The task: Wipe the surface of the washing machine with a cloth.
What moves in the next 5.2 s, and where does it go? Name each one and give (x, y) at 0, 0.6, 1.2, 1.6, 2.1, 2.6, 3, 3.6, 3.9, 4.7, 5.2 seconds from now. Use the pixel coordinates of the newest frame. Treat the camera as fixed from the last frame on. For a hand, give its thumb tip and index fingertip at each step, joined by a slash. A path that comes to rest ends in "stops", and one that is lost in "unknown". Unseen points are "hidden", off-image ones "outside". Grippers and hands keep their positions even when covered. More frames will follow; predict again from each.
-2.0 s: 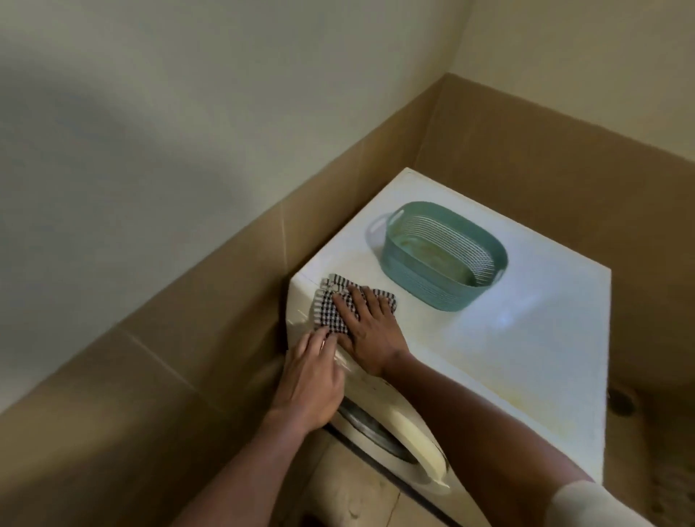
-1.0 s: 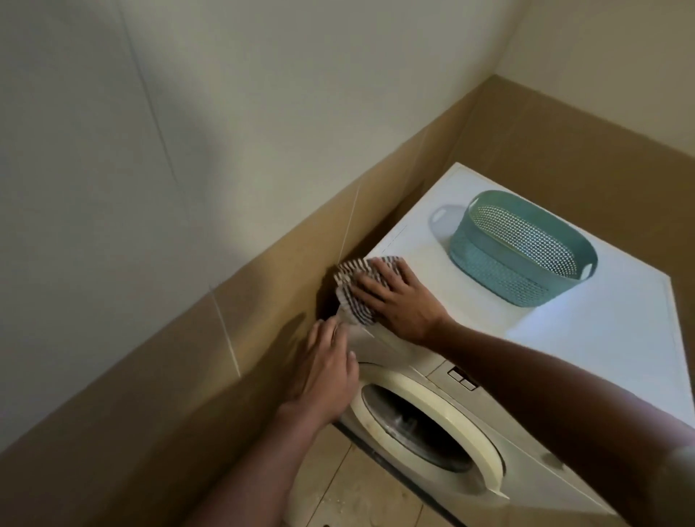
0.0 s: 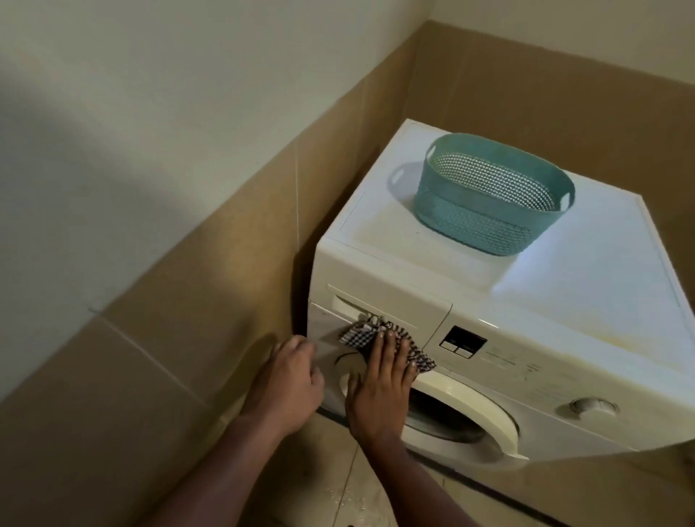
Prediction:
black and white checkered cloth: (384, 341) (357, 320) (423, 348) (317, 296) (415, 337) (497, 349) (528, 381) (570, 430) (694, 437) (564, 425) (689, 388)
left hand: (319, 359)/(318, 336) (311, 336)/(315, 319) (306, 352)/(326, 326) (299, 329)/(315, 321) (310, 330)/(320, 333) (362, 368)/(354, 324) (443, 375)/(477, 339) (494, 395)/(520, 337) (493, 385)/(523, 337) (488, 384)/(503, 336) (479, 378)/(497, 328)
right hand: (357, 374)/(385, 339) (332, 332)/(355, 309) (405, 361)/(448, 357) (305, 314)/(303, 287) (390, 345)/(422, 330) (460, 350)/(517, 344) (503, 392)/(553, 382) (543, 434)/(597, 429) (668, 441)/outside (541, 435)/(580, 418) (672, 383)/(691, 362)

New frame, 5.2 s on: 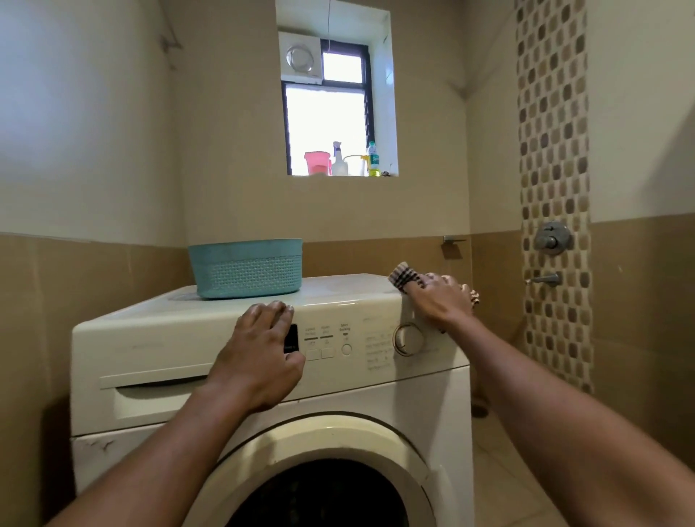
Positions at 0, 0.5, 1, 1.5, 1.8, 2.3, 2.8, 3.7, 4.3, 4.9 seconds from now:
black and white checkered cloth: (424, 285) (201, 314) (123, 367) (236, 388) (243, 348) (116, 378) (266, 398) (330, 178) (307, 105) (254, 238)
left hand: (300, 345)/(288, 297) (132, 361)/(130, 306) (60, 423)/(71, 355) (80, 443)/(97, 366) (97, 448)/(112, 371) (60, 473)/(55, 382) (152, 466)/(180, 406) (319, 139)/(314, 181) (267, 87)/(277, 116) (240, 228)/(233, 232)
right hand: (409, 280)/(416, 279) (154, 330)/(174, 299) (89, 447)/(64, 399) (239, 424)/(209, 389) (220, 390)/(220, 340) (92, 458)/(65, 423) (282, 419)/(244, 426) (327, 130)/(300, 159) (325, 78)/(314, 104) (278, 233)/(280, 240)

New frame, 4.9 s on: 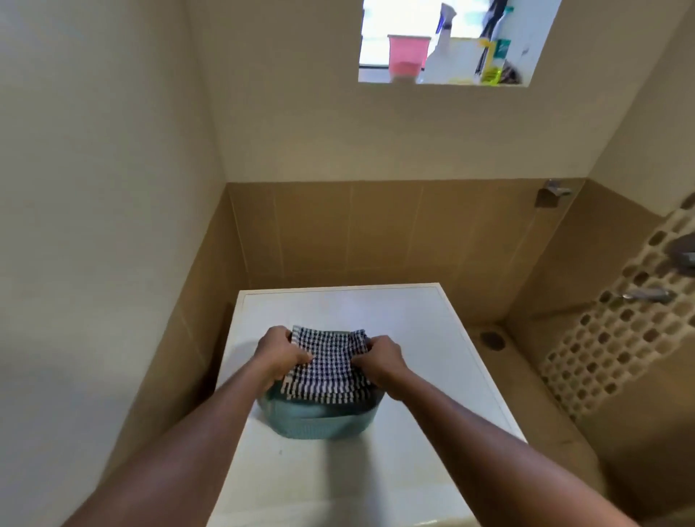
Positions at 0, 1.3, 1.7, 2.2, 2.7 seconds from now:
black and white checkered cloth: (328, 365) (447, 396) outside hidden hidden
teal plastic basket: (321, 399) (448, 384) outside hidden hidden
left hand: (311, 355)/(300, 342) (380, 351)/(377, 354) outside unknown
right hand: (357, 361)/(358, 355) (530, 391)/(524, 389) outside unknown

